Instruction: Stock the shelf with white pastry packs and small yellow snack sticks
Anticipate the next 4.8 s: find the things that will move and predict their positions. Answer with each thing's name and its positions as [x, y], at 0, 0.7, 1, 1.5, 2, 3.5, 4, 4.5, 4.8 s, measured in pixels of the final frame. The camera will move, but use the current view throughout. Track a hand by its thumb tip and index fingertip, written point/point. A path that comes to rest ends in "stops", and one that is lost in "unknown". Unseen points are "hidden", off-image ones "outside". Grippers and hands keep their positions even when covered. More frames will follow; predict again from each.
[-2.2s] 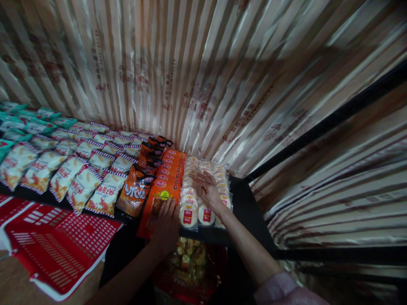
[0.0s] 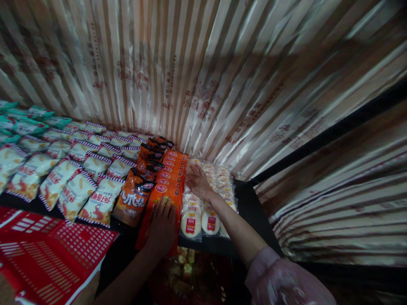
left hand: [172, 218]/[175, 207] [175, 189]/[179, 177] [176, 180]/[177, 169] stops
right hand: [188, 182]/[182, 177] [204, 187]/[198, 181] [213, 193]/[207, 186] [220, 197]/[213, 191] [220, 198]/[213, 191] [221, 197]/[214, 191] [221, 198]/[214, 191] [223, 198]/[216, 191] [231, 200]/[224, 192]

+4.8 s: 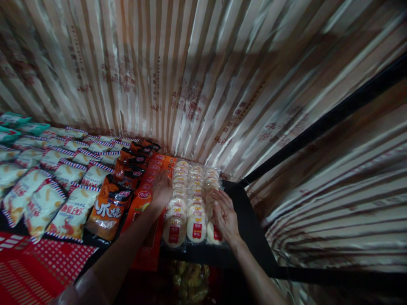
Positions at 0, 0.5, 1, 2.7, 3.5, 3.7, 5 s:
left hand: [168, 180]/[168, 172] [197, 257]/[206, 239] [200, 273]/[207, 257] [223, 260]/[224, 240] stops
right hand: [216, 204]/[210, 196] [237, 219]/[236, 209] [229, 218]/[230, 207] [230, 189]/[222, 182] unknown

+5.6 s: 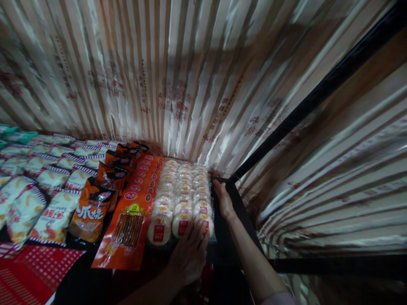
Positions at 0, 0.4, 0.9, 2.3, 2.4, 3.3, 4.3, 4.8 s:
left hand: [206, 253]/[210, 233] [207, 254]/[209, 234] [207, 254]/[210, 234] [208, 256]/[211, 237] [208, 257]/[210, 238] [207, 258]/[207, 243] [207, 261]/[210, 243] [206, 257]/[214, 238]
right hand: [223, 183]/[213, 179] [218, 186]/[210, 182] [219, 188]/[211, 184] [224, 205]/[212, 199] [223, 206]/[211, 199] [227, 224]/[215, 218] [226, 214]/[220, 203] [197, 176]/[200, 169]

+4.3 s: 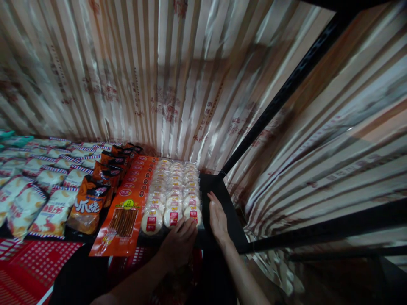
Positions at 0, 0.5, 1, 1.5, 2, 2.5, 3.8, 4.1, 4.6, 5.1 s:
right hand: [211, 203]/[207, 195] [187, 172]/[190, 166] [185, 173]/[188, 167] [184, 174]/[187, 168] [184, 175]/[187, 169] [185, 172]/[188, 166] [183, 168]/[187, 164] [183, 167]/[186, 162] [170, 168]/[174, 163] [168, 169]/[174, 164]

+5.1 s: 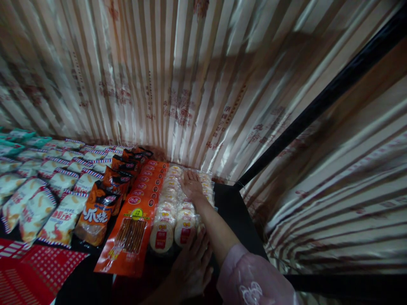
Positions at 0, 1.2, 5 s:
right hand: [180, 178]/[185, 172] [176, 191]/[182, 183] [168, 170]/[174, 165]

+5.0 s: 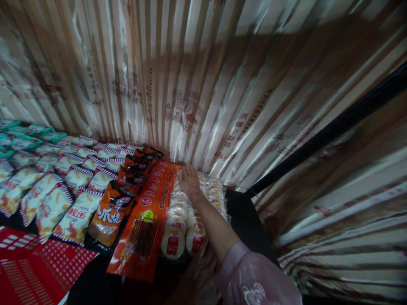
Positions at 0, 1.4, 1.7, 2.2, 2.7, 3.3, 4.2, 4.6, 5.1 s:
right hand: [179, 173]/[184, 167] [243, 245]/[238, 231] [248, 239]/[237, 222] [240, 225]/[231, 213] [235, 225]/[228, 213] [234, 218]/[228, 209] [209, 200]/[213, 190] stops

